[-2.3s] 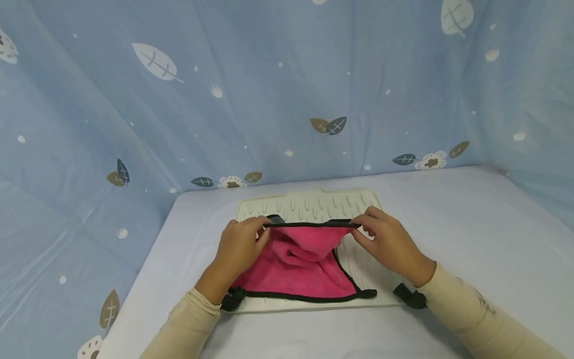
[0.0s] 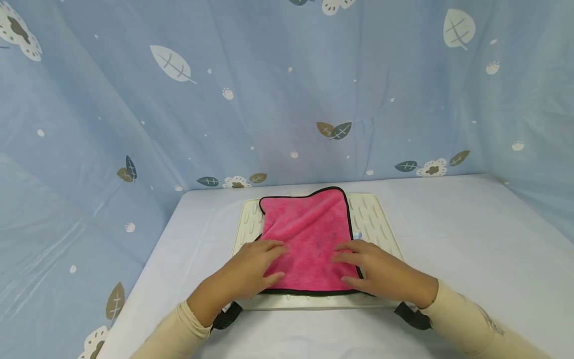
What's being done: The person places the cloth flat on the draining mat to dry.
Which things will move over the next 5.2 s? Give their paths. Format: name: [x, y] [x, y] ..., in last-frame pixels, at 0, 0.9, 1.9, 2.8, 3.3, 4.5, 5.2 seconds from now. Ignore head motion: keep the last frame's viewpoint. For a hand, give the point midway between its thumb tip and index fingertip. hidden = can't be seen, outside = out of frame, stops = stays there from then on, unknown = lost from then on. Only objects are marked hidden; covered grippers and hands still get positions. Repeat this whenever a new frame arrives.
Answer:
left hand: [285, 265] [283, 288] [246, 272] [257, 251] [250, 282] [245, 264] [244, 259]
right hand: [337, 274] [351, 289] [367, 267] [356, 276] [358, 283] [355, 295] [356, 293]

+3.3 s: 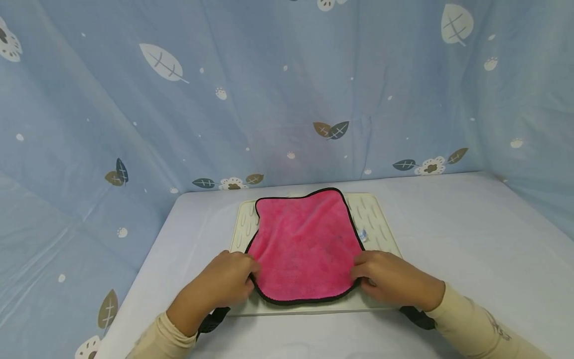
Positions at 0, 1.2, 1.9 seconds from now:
left hand: [246, 286] [241, 268] [241, 262]
right hand: [358, 286] [355, 298] [356, 296]

